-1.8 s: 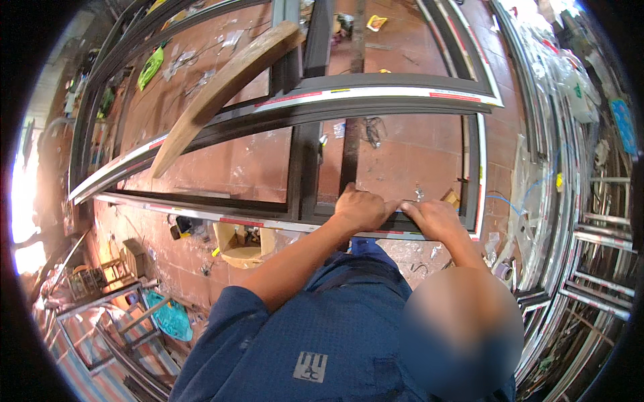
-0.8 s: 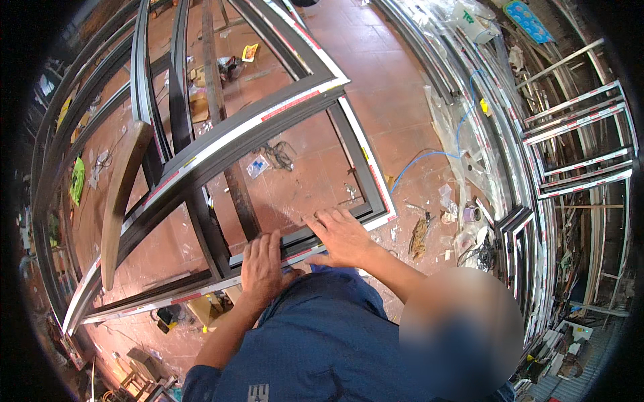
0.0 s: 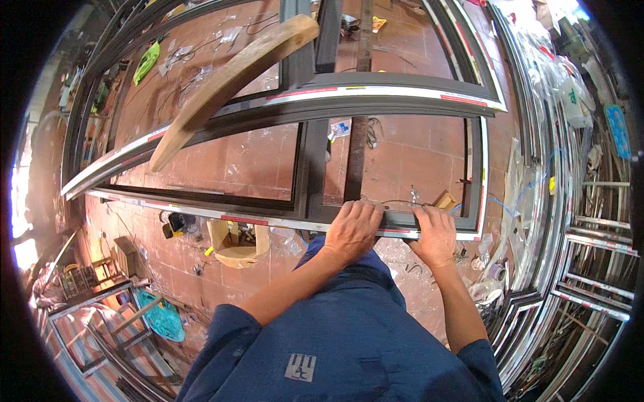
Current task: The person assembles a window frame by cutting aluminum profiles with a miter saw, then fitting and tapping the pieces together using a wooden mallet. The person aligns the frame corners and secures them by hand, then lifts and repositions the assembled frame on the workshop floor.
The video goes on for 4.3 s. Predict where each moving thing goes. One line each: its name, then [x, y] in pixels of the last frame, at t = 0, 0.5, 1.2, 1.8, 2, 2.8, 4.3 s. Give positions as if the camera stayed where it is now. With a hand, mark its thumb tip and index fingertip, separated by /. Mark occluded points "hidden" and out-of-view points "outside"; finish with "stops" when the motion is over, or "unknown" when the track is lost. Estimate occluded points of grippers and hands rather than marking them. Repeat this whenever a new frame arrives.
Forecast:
left hand: [372, 227]/[378, 207] [307, 244]/[303, 218] [301, 207]/[282, 200] [297, 204]/[279, 202] [294, 204]/[278, 200] [299, 206]/[282, 189] [279, 201]/[268, 194]
right hand: [407, 235]/[416, 208] [387, 239]/[402, 205] [326, 216]/[337, 202] [326, 210]/[344, 204] [386, 214]/[400, 208] [500, 221]/[495, 216] [472, 216]/[461, 205]

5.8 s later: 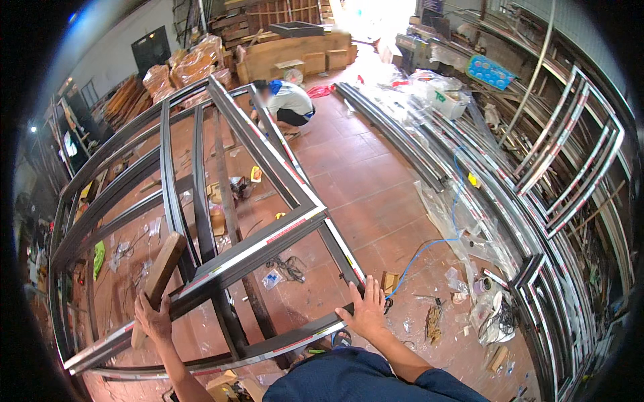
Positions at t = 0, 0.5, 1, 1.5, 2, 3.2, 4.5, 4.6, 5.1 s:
wooden block: [156, 286] [165, 256] [349, 338] [373, 397] [389, 393] [424, 326] stops
left hand: [164, 299]/[141, 289] [158, 293]/[145, 281] [268, 355]/[269, 330] [278, 351]/[269, 324] [284, 355]/[266, 338] [349, 313]/[332, 317] [346, 328]/[331, 325] [343, 329]/[324, 326] [323, 342]/[312, 368]
right hand: [339, 310]/[355, 283] [323, 313]/[339, 290] [347, 338]/[337, 335] [383, 391]/[379, 393] [390, 391]/[388, 393] [450, 330]/[446, 333] [378, 202]/[378, 207] [372, 204]/[373, 209] [326, 173]/[320, 177]

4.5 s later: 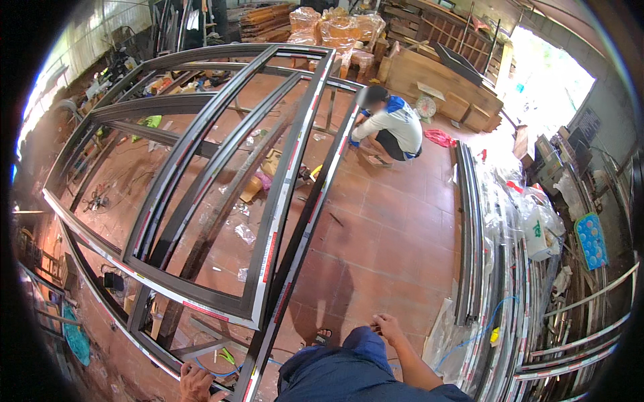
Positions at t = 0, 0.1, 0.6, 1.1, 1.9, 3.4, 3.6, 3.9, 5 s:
dark aluminum window frame: [176, 105] [176, 105] [176, 105] [176, 105] [180, 100] [171, 136] [179, 122] [174, 132] [184, 120]
left hand: [219, 388]/[213, 376] [218, 386]/[208, 371] [198, 376]/[177, 379] [200, 392]/[208, 398] outside [279, 372]/[255, 359] [280, 372]/[256, 351] [284, 359]/[264, 342] [310, 314]/[293, 304]
right hand: [374, 315]/[371, 318] [366, 314]/[364, 317] [337, 259]/[334, 252] [270, 214]/[263, 194] [275, 177]/[287, 175] [275, 247]/[284, 252] [287, 212]/[279, 214] [305, 192]/[305, 189] [318, 202]/[308, 206]

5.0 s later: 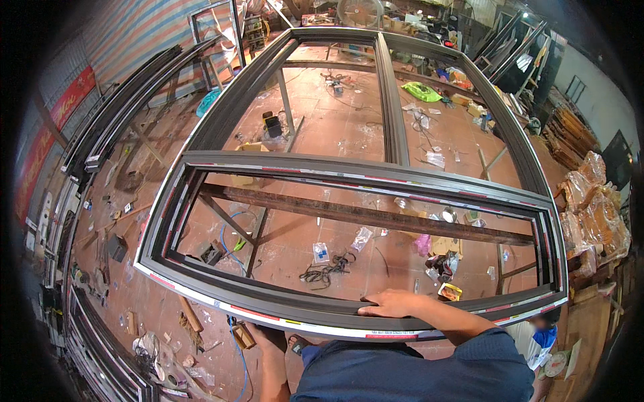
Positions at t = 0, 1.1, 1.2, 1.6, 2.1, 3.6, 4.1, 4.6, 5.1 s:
dark aluminum window frame: [393, 121] [185, 139] [189, 133] [373, 126] [401, 127] [419, 268] [427, 316] outside [397, 401]
left hand: [242, 316]/[257, 301] [255, 301]/[279, 299] [259, 299]/[281, 294] [244, 326]/[264, 313] [252, 314]/[260, 309] [214, 401]/[222, 395] [191, 376]/[198, 373] outside outside/[197, 398]
right hand: [359, 312]/[365, 300] [357, 285]/[352, 277] [358, 283]/[352, 273] [406, 197]/[419, 167] [415, 197]/[423, 171] [493, 347]/[520, 327] [519, 391]/[509, 389] outside outside

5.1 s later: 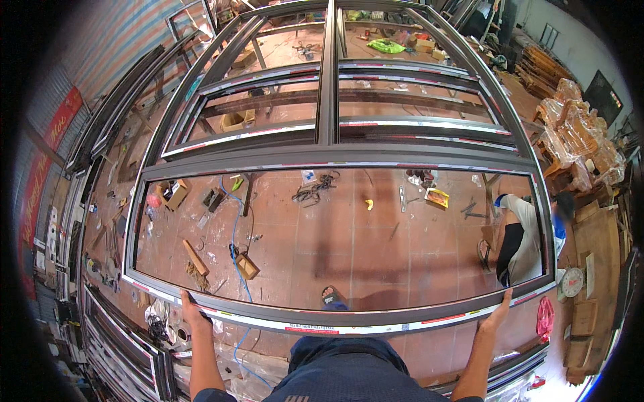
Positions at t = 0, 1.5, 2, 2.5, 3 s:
dark aluminum window frame: [328, 100] [318, 91] [334, 79] [342, 87] [344, 90]
left hand: [181, 289]/[190, 286] [311, 159]/[303, 156] [310, 150]/[302, 153] [305, 142]/[292, 153] [306, 137]/[292, 150]
right hand: [511, 290]/[501, 288] [478, 293]/[467, 292] [482, 287]/[474, 288] [489, 288]/[486, 288] [502, 287]/[502, 284]

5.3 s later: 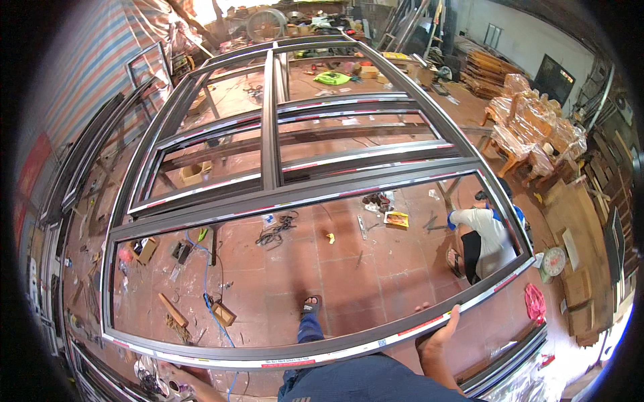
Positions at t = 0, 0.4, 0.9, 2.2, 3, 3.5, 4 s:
dark aluminum window frame: [270, 146] [265, 115] [271, 84] [266, 86] [258, 72] stops
left hand: [156, 363]/[168, 351] [161, 317]/[170, 298] [161, 217]/[172, 214] [183, 208]/[186, 209] [206, 273]/[201, 274] [192, 329]/[198, 332] [168, 323]/[176, 328]
right hand: [459, 306]/[443, 301] [459, 251]/[437, 251] [409, 164]/[401, 168] [342, 174]/[345, 155] [216, 201]/[211, 172] [156, 214]/[152, 189] [130, 165]/[136, 150]

